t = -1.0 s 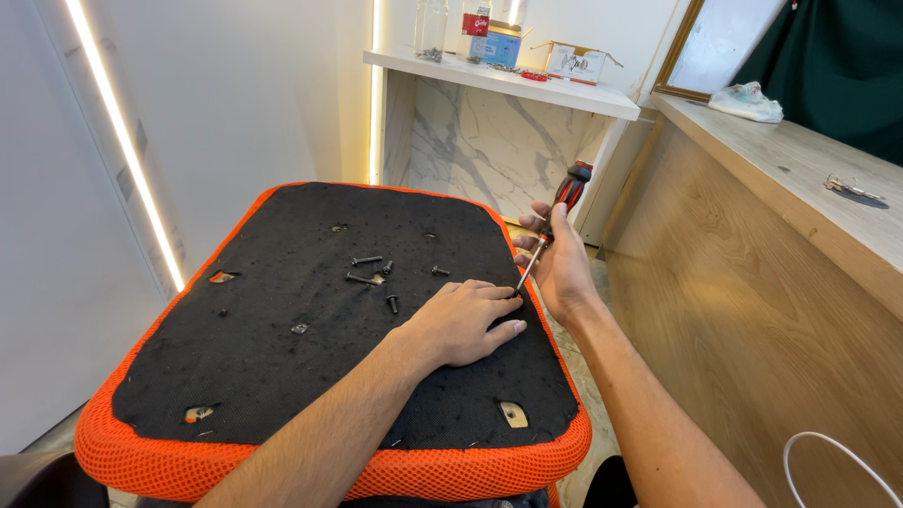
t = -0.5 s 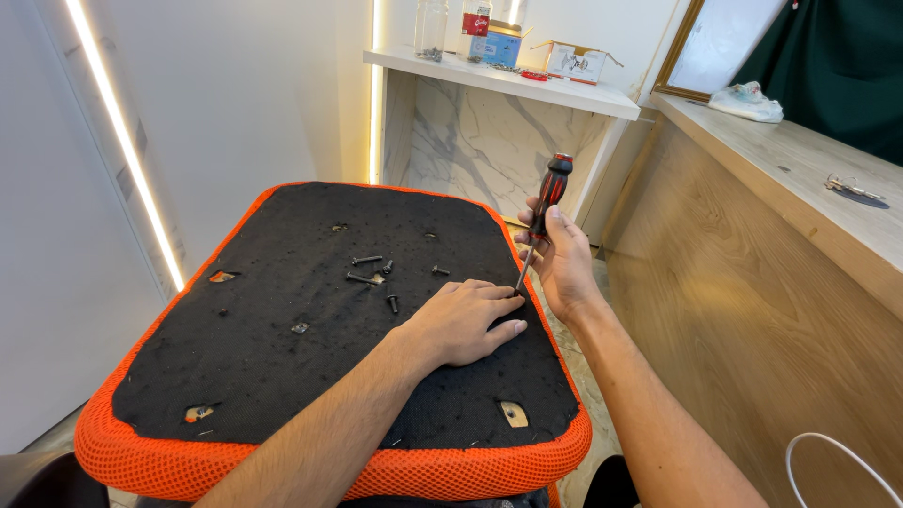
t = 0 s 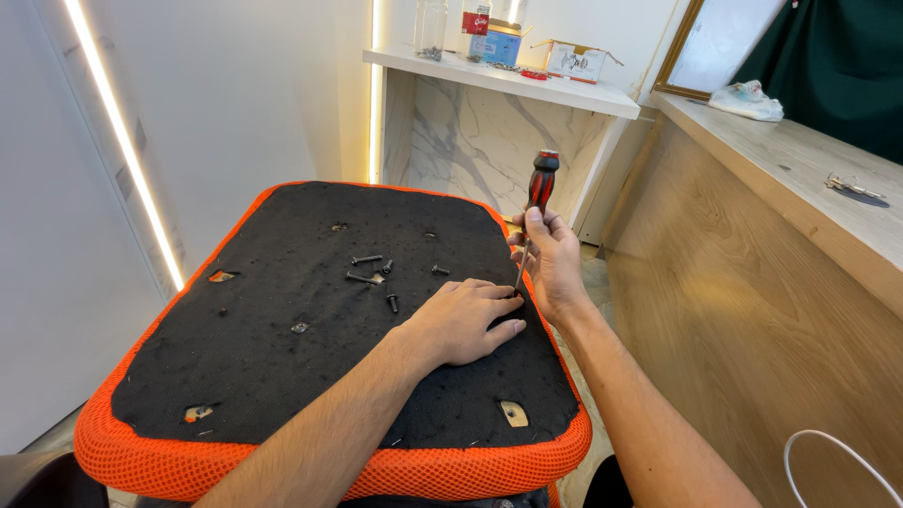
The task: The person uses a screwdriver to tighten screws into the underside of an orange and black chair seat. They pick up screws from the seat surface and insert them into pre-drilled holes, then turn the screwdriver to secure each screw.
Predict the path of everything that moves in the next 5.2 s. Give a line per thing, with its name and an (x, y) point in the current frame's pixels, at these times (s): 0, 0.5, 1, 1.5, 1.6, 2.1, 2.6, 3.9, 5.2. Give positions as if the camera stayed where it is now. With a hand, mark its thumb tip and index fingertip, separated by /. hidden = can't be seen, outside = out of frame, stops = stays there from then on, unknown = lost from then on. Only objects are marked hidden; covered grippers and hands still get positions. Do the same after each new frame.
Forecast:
red and black screwdriver: (535, 210) (555, 217) (554, 215) (545, 212) (542, 211) (551, 214) (533, 210) stops
right hand: (538, 208)/(525, 208) (551, 204)/(535, 207) (566, 205)/(535, 209) (558, 205)/(530, 205) (552, 203)/(531, 206) (548, 206)/(527, 209) stops

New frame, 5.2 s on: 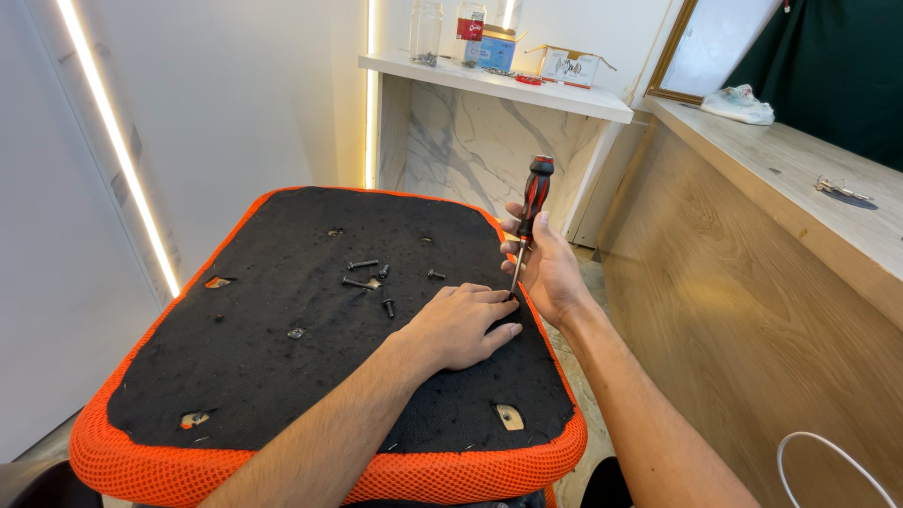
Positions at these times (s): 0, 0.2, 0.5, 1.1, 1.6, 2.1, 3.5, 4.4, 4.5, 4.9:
red and black screwdriver: (531, 214) (538, 218) (539, 216) (528, 214) (553, 221) (556, 222) (537, 248) (549, 267) (536, 273) (538, 278)
left hand: (515, 330)/(510, 305) (516, 329)/(511, 305) (516, 329)/(511, 304) (516, 330)/(511, 307) (517, 330)/(512, 305) (515, 329)/(512, 304) (451, 269)/(458, 263) (465, 349)/(459, 344) (455, 342)/(450, 338) (453, 319)/(455, 309)
right hand: (539, 213)/(514, 211) (523, 217)/(522, 210) (549, 211)/(520, 207) (530, 210)/(515, 210) (550, 206)/(529, 206) (550, 215)/(538, 215) (542, 232)/(536, 238) (539, 247)/(535, 263) (527, 252)/(522, 271) (533, 258)/(522, 274)

